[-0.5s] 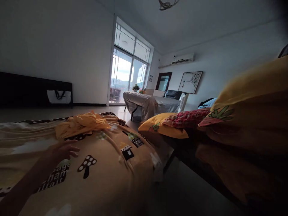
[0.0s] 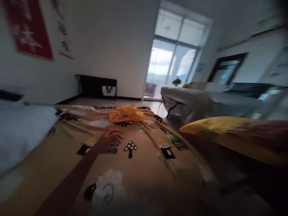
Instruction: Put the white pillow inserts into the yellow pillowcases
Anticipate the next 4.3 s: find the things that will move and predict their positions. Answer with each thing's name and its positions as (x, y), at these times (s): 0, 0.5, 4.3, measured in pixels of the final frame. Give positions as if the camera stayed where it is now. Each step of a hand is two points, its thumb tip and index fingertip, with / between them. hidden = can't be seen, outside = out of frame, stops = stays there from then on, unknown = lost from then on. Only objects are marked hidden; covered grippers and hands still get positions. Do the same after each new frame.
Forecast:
yellow pillowcase with rabbit print: (128, 112) (128, 112) (123, 140)
left hand: (120, 135)/(121, 134) (109, 138)/(110, 142) (110, 143)/(111, 140)

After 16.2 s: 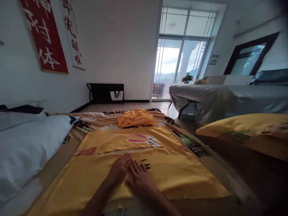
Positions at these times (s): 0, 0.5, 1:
left hand: (130, 161)/(133, 156) (113, 166)/(115, 158) unknown
right hand: (127, 180)/(127, 164) (142, 163)/(141, 153) (150, 148)/(149, 142)

